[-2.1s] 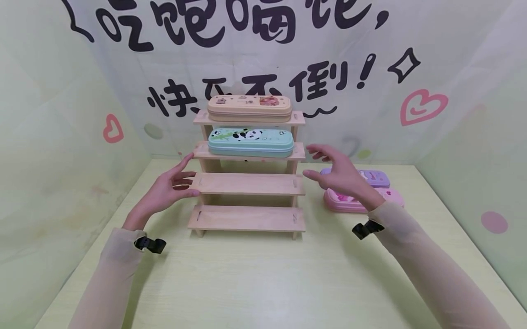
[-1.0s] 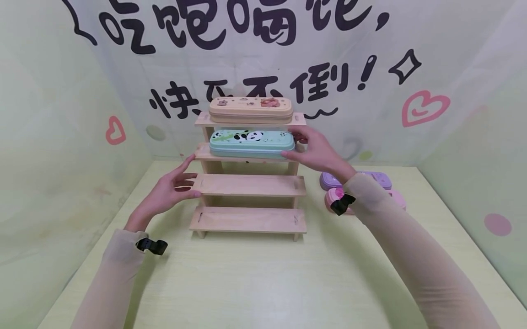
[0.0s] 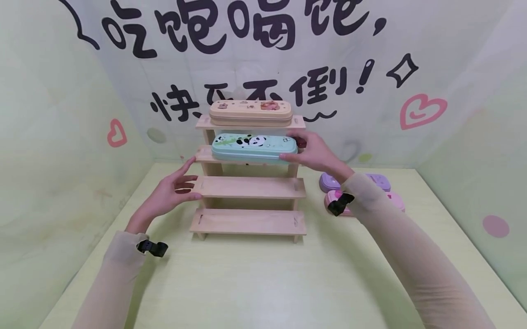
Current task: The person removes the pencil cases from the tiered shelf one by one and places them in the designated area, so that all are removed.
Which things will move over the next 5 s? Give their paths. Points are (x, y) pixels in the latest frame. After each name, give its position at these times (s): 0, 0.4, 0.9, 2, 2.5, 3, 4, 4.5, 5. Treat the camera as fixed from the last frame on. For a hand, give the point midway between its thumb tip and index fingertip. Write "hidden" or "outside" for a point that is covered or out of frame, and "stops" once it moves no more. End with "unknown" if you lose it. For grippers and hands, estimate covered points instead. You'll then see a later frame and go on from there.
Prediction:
mint green panda pencil case: (254, 147) (256, 148) (257, 147) (270, 157) (274, 164) (282, 173) (304, 194) (324, 204) (345, 211)
right hand: (283, 146) (283, 146) (287, 147) (301, 155) (308, 162) (316, 171) (338, 195) (359, 206) (382, 213)

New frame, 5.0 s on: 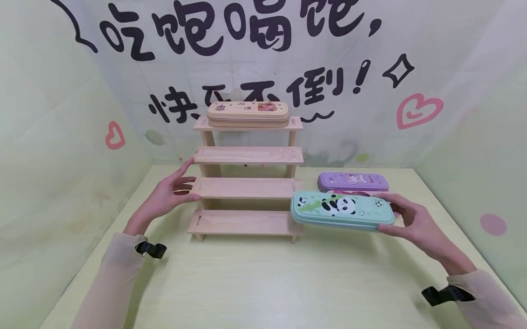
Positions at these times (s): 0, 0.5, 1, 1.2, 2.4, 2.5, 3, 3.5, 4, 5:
mint green panda pencil case: (343, 210) (362, 220) (369, 228) stops
right hand: (379, 213) (399, 222) (406, 228) (407, 228) (407, 226) (408, 226) (408, 226) (408, 226) (408, 226) (401, 204)

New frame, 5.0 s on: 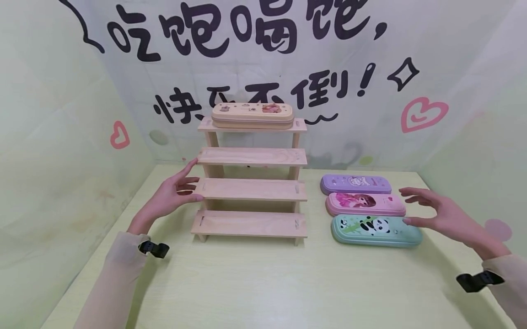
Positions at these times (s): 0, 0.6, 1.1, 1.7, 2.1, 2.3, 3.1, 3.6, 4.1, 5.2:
beige cartoon pencil case: (253, 115) (253, 115) (253, 115) (253, 115) (253, 115) (251, 115) (256, 115) (257, 115) (259, 116) (273, 128)
right hand: (405, 207) (365, 182) (336, 157) (306, 121) (294, 112) (290, 112) (285, 112) (286, 113) (287, 114) (305, 127)

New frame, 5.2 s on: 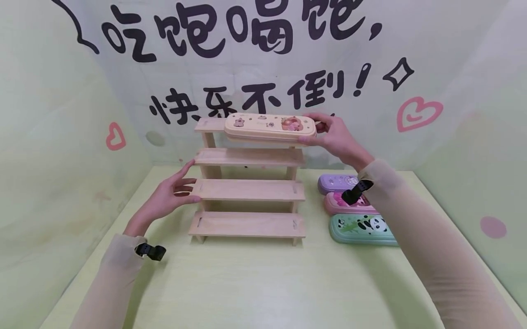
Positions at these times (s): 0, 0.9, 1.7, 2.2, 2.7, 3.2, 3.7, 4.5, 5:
beige cartoon pencil case: (270, 128) (283, 154) (300, 182) (315, 200) (329, 219) (355, 236) (377, 253) (386, 259) hidden
right hand: (302, 127) (316, 153) (336, 184) (352, 202) (368, 220) (393, 239) (415, 256) (425, 260) unknown

